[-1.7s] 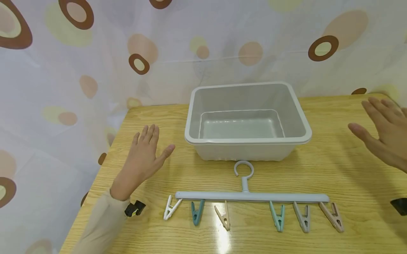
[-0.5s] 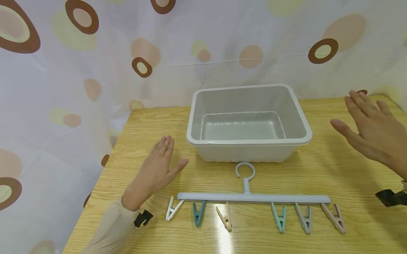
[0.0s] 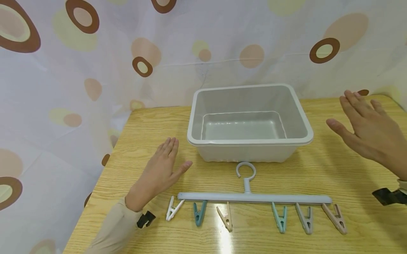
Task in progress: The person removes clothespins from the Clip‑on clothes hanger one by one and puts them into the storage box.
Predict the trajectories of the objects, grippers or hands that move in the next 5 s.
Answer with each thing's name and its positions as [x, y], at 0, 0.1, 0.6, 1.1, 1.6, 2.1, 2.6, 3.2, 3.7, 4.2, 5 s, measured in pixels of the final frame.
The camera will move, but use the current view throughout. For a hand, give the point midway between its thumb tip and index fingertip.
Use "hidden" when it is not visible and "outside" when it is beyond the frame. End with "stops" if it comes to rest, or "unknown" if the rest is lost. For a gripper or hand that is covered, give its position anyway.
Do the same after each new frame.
left hand: [189, 150] [190, 150] [194, 154] [198, 160] [204, 167] [212, 171] [220, 175] [234, 180] [244, 188] [242, 195] [243, 195]
right hand: [335, 109] [333, 109] [327, 110] [322, 109] [313, 108] unknown

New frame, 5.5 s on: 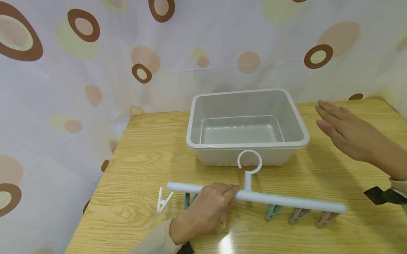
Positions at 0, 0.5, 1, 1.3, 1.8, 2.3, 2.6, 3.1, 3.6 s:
pale blue clip-on hanger: [251, 196] [252, 195] [249, 179] [244, 164] [237, 139] [242, 127] [246, 123] [243, 123] [240, 122]
dusty pink clothespin: [327, 219] [333, 217] [335, 195] [331, 177] [324, 147] [332, 139] [343, 138] [369, 135] [358, 135]
gray clothespin: [298, 215] [304, 214] [304, 194] [300, 177] [295, 148] [301, 139] [307, 136] [299, 138] [296, 135]
mint green clothespin: [272, 212] [277, 211] [276, 193] [272, 177] [266, 151] [271, 141] [276, 137] [271, 138] [268, 137]
left hand: [241, 191] [244, 191] [240, 177] [236, 162] [228, 141] [233, 129] [237, 126] [235, 126] [233, 126]
right hand: [319, 116] [339, 123] [339, 126] [338, 126] [338, 134] [326, 138] [337, 141] [348, 133] [350, 141]

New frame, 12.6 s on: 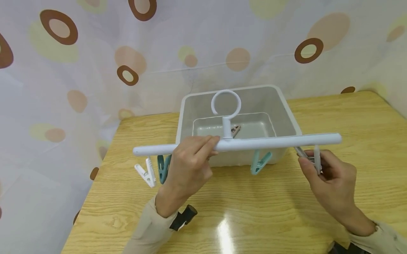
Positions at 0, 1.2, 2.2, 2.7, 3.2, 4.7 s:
gray clothespin: [314, 160] [327, 151] [321, 159] [326, 150] [320, 134] hidden
mint green clothespin: [259, 164] [269, 160] [262, 154] [259, 157] [254, 160] hidden
left hand: [223, 141] [222, 141] [220, 139] [220, 142] [216, 146] unknown
right hand: [303, 155] [309, 150] [312, 153] [314, 144] [311, 130] unknown

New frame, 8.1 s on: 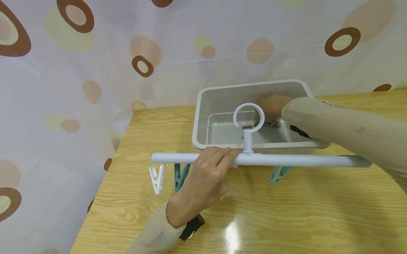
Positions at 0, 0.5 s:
right hand: [262, 117] [273, 100]

